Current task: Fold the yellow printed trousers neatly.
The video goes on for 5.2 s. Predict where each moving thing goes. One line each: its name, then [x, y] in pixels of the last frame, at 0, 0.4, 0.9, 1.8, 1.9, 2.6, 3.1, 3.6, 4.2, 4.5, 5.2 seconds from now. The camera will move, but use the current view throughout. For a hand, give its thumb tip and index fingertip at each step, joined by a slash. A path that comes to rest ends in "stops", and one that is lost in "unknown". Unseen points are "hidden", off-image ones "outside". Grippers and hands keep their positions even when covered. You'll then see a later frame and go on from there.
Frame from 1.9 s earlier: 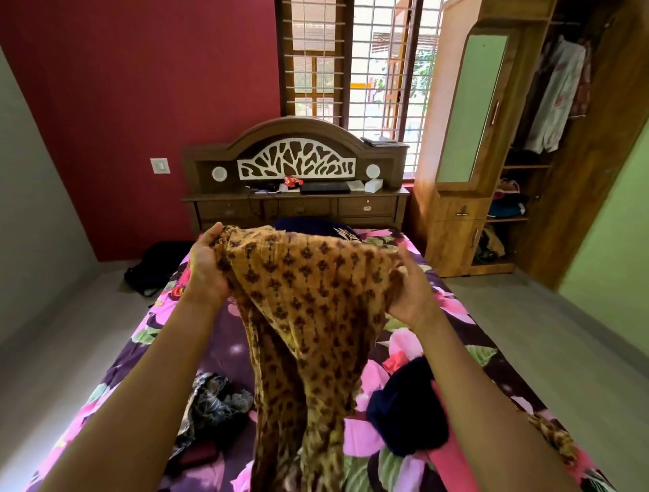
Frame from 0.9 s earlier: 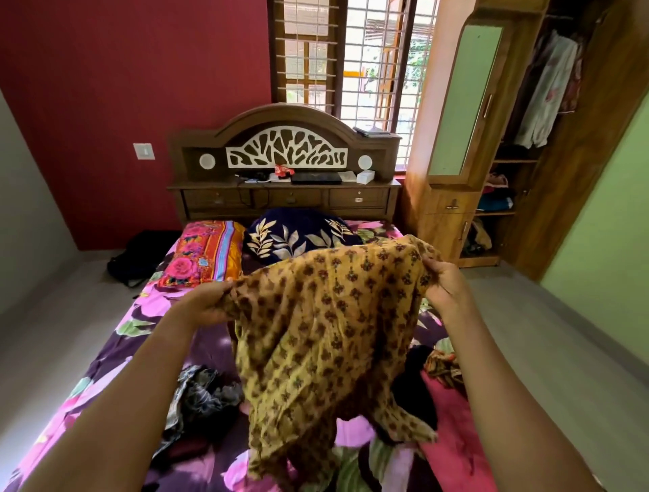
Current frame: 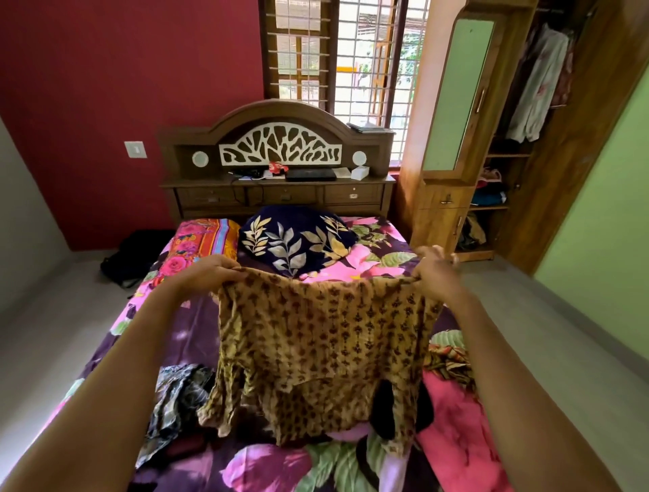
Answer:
yellow printed garment: [322, 350] [323, 351] [310, 363] [285, 356] [288, 360] [353, 354] [336, 344] [321, 350] [308, 330] [301, 346] [297, 343]
left hand: [244, 273]/[246, 283] [270, 246]/[271, 263] [322, 286]/[319, 264] [247, 266]/[272, 267] [244, 270]/[265, 268] [321, 303]/[317, 308] [302, 310]/[290, 311] [275, 283]/[270, 279] [242, 227]/[250, 222] [238, 247]/[239, 243] [248, 253]/[247, 252]
right hand: [403, 289]/[408, 290] [359, 269]/[369, 277] [312, 253]/[308, 266] [335, 299]/[341, 291] [335, 274]/[333, 267] [330, 245]/[329, 230] [345, 247]/[344, 237] [371, 251]/[375, 234] [367, 256]/[373, 240] [360, 265]/[364, 257] [346, 244]/[351, 247]

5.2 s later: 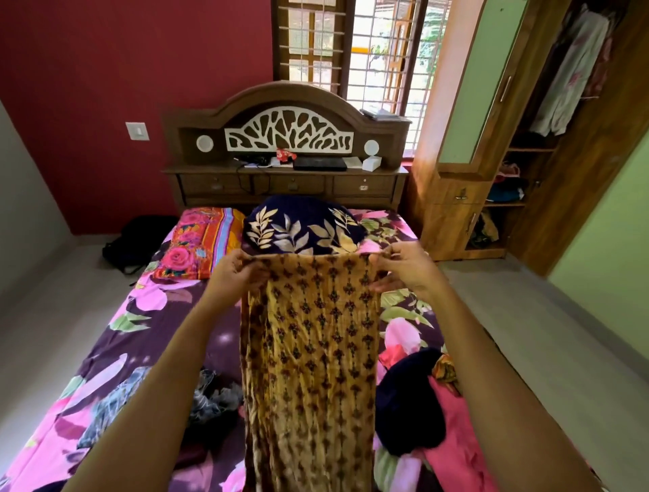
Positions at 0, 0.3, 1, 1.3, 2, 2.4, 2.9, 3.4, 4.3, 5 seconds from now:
yellow printed garment: [309, 370] [301, 287] [307, 368] [312, 429] [316, 485] [310, 481] [315, 474] [310, 460] [318, 477] [320, 472]
left hand: [255, 264]/[255, 264] [266, 213]/[263, 208] [253, 427]/[254, 414] outside outside outside [257, 464]/[248, 471] [263, 426]/[257, 406] [306, 469]/[311, 461] [313, 463]/[317, 450]
right hand: [368, 259]/[373, 261] [362, 212]/[364, 211] [359, 413]/[361, 407] outside outside outside [291, 479]/[289, 476] [292, 477]/[291, 471] [333, 462]/[331, 445] [354, 440]/[353, 441]

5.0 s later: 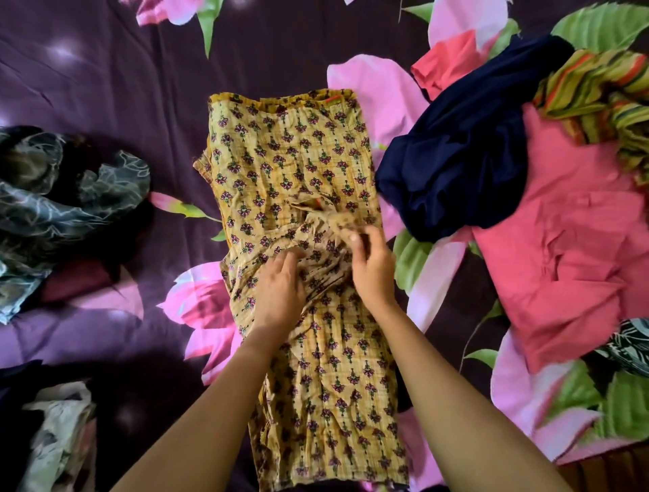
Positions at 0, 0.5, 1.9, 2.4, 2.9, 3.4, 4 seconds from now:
yellow printed garment: [309, 284] [316, 283] [307, 283] [308, 299] [314, 330] [306, 294] [308, 274]
left hand: [297, 272]/[302, 252] [329, 281]/[316, 242] [267, 447]/[272, 414] [290, 448]/[254, 429] outside [228, 371]/[256, 375] [282, 417]/[279, 359]
right hand: [365, 236]/[362, 234] [386, 237]/[392, 238] [379, 443]/[364, 414] [400, 453]/[377, 433] [386, 486]/[388, 463] [372, 333]/[376, 308] [396, 391]/[358, 354]

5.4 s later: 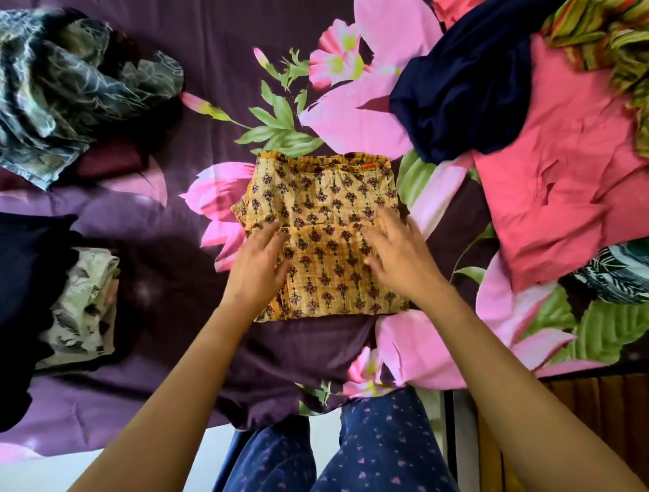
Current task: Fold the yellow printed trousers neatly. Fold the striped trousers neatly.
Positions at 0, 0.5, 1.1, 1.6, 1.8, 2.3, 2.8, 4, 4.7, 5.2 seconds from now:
yellow printed garment: [324, 235] [322, 232] [327, 289] [324, 266] [319, 265] [301, 293] [230, 282] outside outside outside
left hand: [291, 265]/[286, 241] [285, 310]/[300, 254] [275, 272]/[289, 257] [277, 271]/[250, 275] [303, 281]/[293, 293] [304, 283]/[278, 264] [223, 259]/[211, 232] [9, 135]/[15, 140] [81, 109]/[51, 64] [363, 199]/[360, 140]
right hand: [364, 269]/[363, 234] [381, 292]/[348, 253] [385, 273]/[364, 256] [326, 244]/[329, 215] [319, 265]/[323, 218] [311, 277]/[319, 270] [261, 265]/[259, 240] [18, 103]/outside [123, 108]/[122, 77] [433, 185]/[448, 157]

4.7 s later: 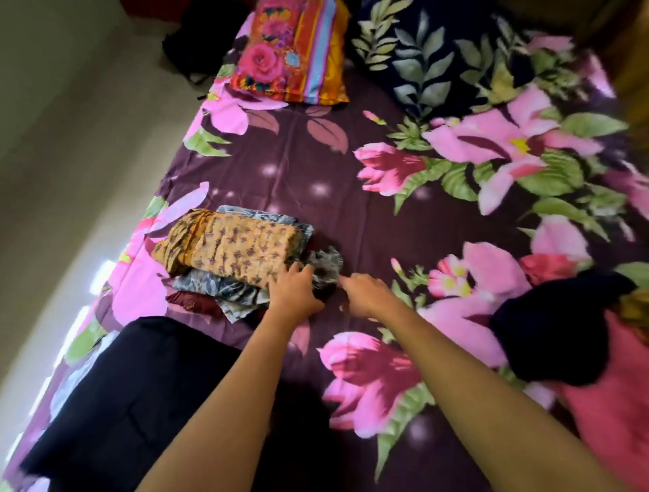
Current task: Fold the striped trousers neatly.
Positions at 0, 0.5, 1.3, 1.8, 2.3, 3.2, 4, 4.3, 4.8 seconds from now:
orange and olive striped trousers: [636, 309] [636, 309] [636, 309] [636, 349] [625, 347] outside [624, 309] [529, 290] [487, 258]
left hand: [320, 302]/[309, 269] [550, 456]/[535, 401] outside outside outside outside unknown
right hand: [341, 305]/[341, 282] [596, 457]/[595, 429] outside outside outside outside unknown

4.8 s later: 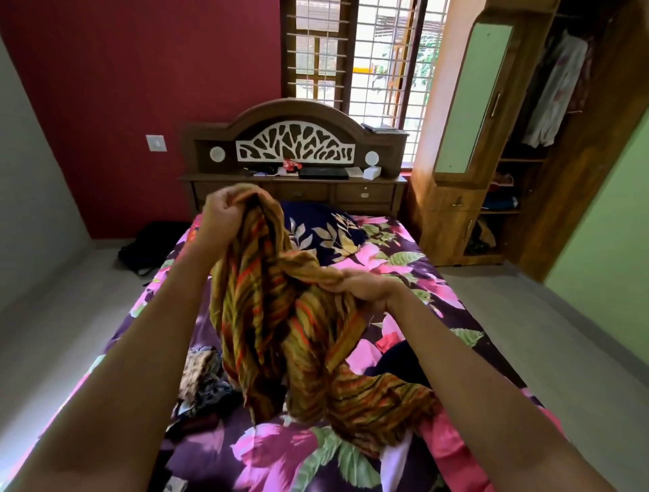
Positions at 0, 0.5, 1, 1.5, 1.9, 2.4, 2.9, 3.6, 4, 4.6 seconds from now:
orange and olive striped trousers: [294, 325] [306, 334] [334, 303] [314, 320] [326, 317] [343, 314] [334, 311] [316, 311] [335, 303] [348, 297]
left hand: [248, 199]/[264, 192] [311, 219]/[298, 211] [315, 236]/[306, 212] [334, 215]/[337, 218] [327, 238]/[324, 223] [296, 219]/[296, 216] [336, 205]/[331, 202] [298, 217]/[330, 194] [303, 241]/[322, 205] [293, 211]/[296, 210]
right hand: [319, 286]/[311, 288] [334, 196]/[316, 190] [365, 167]/[355, 158] [332, 244]/[329, 218] [337, 223]/[351, 222] [373, 215]/[386, 208] [348, 200]/[356, 192] [341, 236]/[330, 193] [355, 188]/[355, 177] [372, 192]/[372, 187]

